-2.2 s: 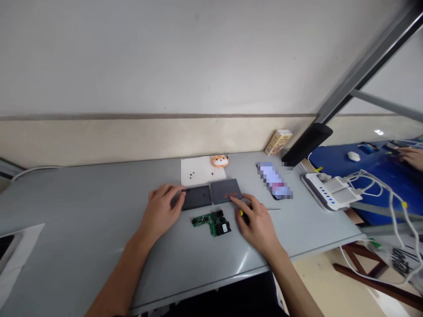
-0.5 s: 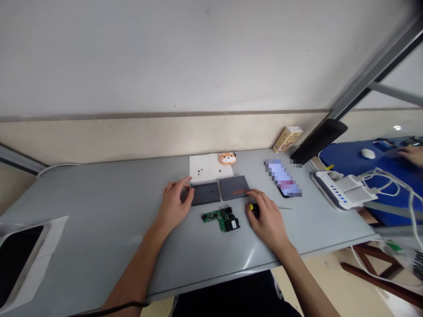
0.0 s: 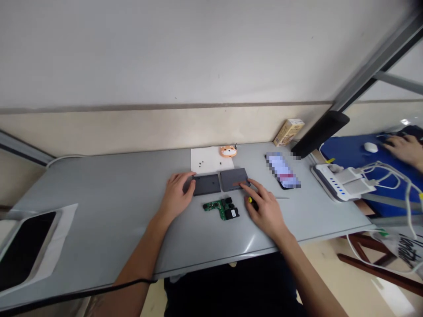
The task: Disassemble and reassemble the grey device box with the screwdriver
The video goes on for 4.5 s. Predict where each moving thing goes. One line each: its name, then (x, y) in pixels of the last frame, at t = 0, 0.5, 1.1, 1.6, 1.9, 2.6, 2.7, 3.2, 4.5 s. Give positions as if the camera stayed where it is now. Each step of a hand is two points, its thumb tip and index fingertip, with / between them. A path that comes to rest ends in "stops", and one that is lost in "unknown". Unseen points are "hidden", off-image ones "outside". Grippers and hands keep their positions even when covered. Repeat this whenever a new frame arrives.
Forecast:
black and yellow screwdriver: (258, 200) (258, 200) (255, 209) (248, 213) (237, 212) (227, 179) (226, 181) (224, 182) (243, 157)
green circuit board: (223, 209) (223, 209) (223, 209) (225, 209) (217, 207) (210, 180) (210, 182) stops
left hand: (193, 182)/(196, 175) (197, 184)/(199, 174) (186, 179)/(188, 168) (188, 182)/(193, 177) (187, 181)/(191, 177) (187, 182)/(191, 178) (188, 182)/(191, 179) (190, 183)/(193, 180) (212, 194)/(216, 174)
right hand: (249, 200)/(242, 185) (249, 201)/(240, 186) (244, 211)/(235, 199) (232, 229)/(230, 209) (224, 225)/(219, 209) (220, 190)/(216, 183) (219, 190)/(214, 183) (216, 192)/(212, 185) (252, 147)/(241, 156)

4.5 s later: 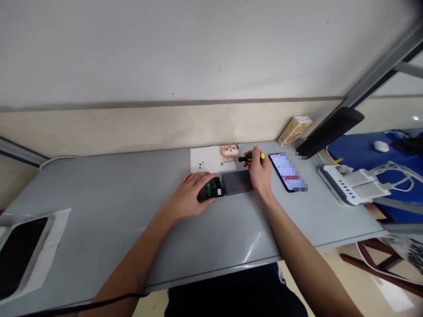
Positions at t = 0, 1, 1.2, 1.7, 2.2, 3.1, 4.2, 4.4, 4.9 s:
black and yellow screwdriver: (246, 158) (240, 162) (241, 163) (236, 166) (235, 167) (231, 173) (227, 167) stops
small black screw: (221, 164) (215, 167) (215, 172) hidden hidden hidden hidden hidden hidden
left hand: (213, 197)/(217, 177) (215, 195)/(215, 183) (212, 189)/(211, 181) (207, 182)/(208, 181) (208, 185)/(210, 185) (215, 196)/(216, 176) (216, 195)/(216, 188) stops
right hand: (256, 147)/(244, 157) (253, 148)/(241, 159) (254, 147)/(242, 160) (247, 149)/(236, 164) (243, 154)/(238, 159) (233, 165)/(234, 167) (230, 149)/(221, 154) (230, 151)/(227, 156) (234, 148)/(230, 157)

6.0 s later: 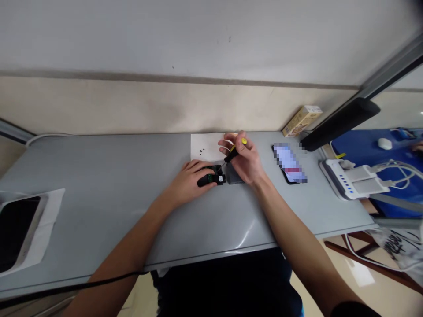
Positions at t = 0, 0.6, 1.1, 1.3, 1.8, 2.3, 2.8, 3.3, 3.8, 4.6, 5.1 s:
right hand: (239, 137)/(238, 144) (235, 137)/(239, 146) (236, 135)/(241, 145) (248, 129)/(232, 137) (236, 136)/(242, 147) (230, 142)/(235, 144) (234, 139)/(239, 146) (244, 132)/(232, 140) (247, 130)/(231, 139) (237, 135)/(239, 144) (243, 133)/(234, 138)

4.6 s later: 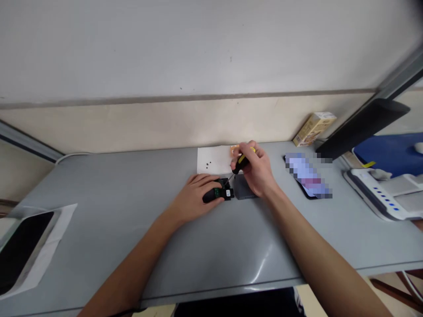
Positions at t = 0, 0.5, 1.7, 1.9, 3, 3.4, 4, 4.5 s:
black and yellow screwdriver: (239, 166) (238, 163) (255, 152) (256, 152) (240, 158) (241, 159) (241, 159) (237, 161)
grey box cover with red logo: (245, 188) (245, 188) (245, 188) (253, 185) (256, 187) stops
small black screw: hidden hidden (231, 164) (231, 166) (214, 179) (214, 180) (214, 180) (211, 182)
left hand: (222, 198)/(225, 189) (226, 199)/(226, 190) (207, 181)/(212, 178) (206, 178)/(209, 178) (212, 182)/(213, 182) (212, 182)/(213, 183) (211, 183)/(212, 183) (203, 178)/(208, 175)
right hand: (243, 144)/(246, 153) (249, 140)/(240, 147) (272, 139)/(263, 150) (275, 136)/(263, 146) (256, 139)/(246, 151) (257, 138)/(247, 150) (258, 138)/(246, 150) (251, 141)/(242, 152)

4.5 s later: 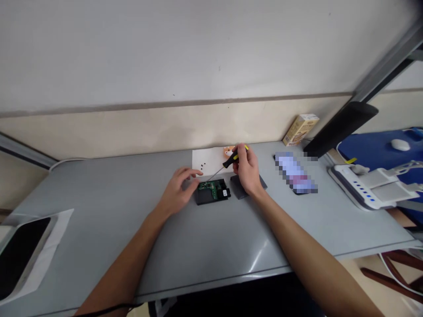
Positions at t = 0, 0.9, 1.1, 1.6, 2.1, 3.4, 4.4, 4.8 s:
black and yellow screwdriver: (229, 162) (219, 168) (208, 168) (205, 162) (208, 163) (213, 165) (216, 165) (230, 155)
small black screw: (206, 182) (202, 185) (199, 186) (198, 188) (201, 186) (202, 187) (202, 187) hidden
left hand: (198, 179)/(203, 176) (195, 184)/(205, 185) (196, 184)/(204, 186) (197, 184)/(203, 185) (197, 184)/(203, 185) (198, 184)/(203, 185) (197, 184)/(204, 185) (200, 190)/(202, 181)
right hand: (241, 143)/(234, 153) (224, 155)/(221, 160) (206, 159)/(207, 163) (196, 148)/(201, 154) (212, 140)/(213, 151) (214, 140)/(215, 153) (211, 145)/(218, 152) (222, 155)/(215, 154)

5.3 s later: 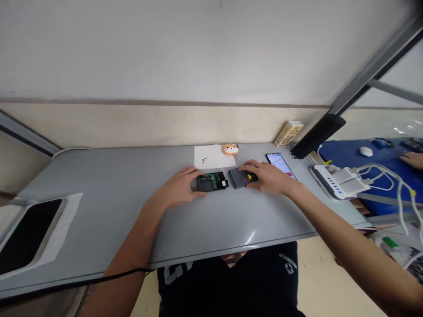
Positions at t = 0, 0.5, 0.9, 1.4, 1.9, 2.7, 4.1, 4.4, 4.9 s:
black and yellow screwdriver: (253, 177) (240, 176) (229, 179) (227, 176) (239, 156) (227, 157) (232, 162) (232, 162) (232, 157)
dark grey box base: (211, 182) (212, 186) hidden hidden hidden (219, 177) stops
grey box cover with red logo: (242, 177) (229, 180) (217, 181) (216, 181) (222, 179) (219, 168) stops
small black screw: (206, 158) (206, 158) (206, 158) (206, 158) (206, 158) (206, 156) (207, 173) (207, 173) hidden
left hand: (206, 194)/(207, 177) (207, 197)/(210, 174) (211, 196)/(211, 166) (210, 195)/(211, 165) (214, 192)/(214, 173) (205, 172)/(209, 175) (201, 172)/(204, 168) (203, 180)/(208, 173) (204, 178)/(207, 175)
right hand: (248, 186)/(239, 171) (232, 189)/(225, 176) (224, 192)/(216, 177) (223, 192)/(214, 179) (253, 138)/(237, 147) (232, 151)/(227, 157) (238, 150)/(234, 159) (238, 151)/(234, 158) (241, 147)/(234, 155)

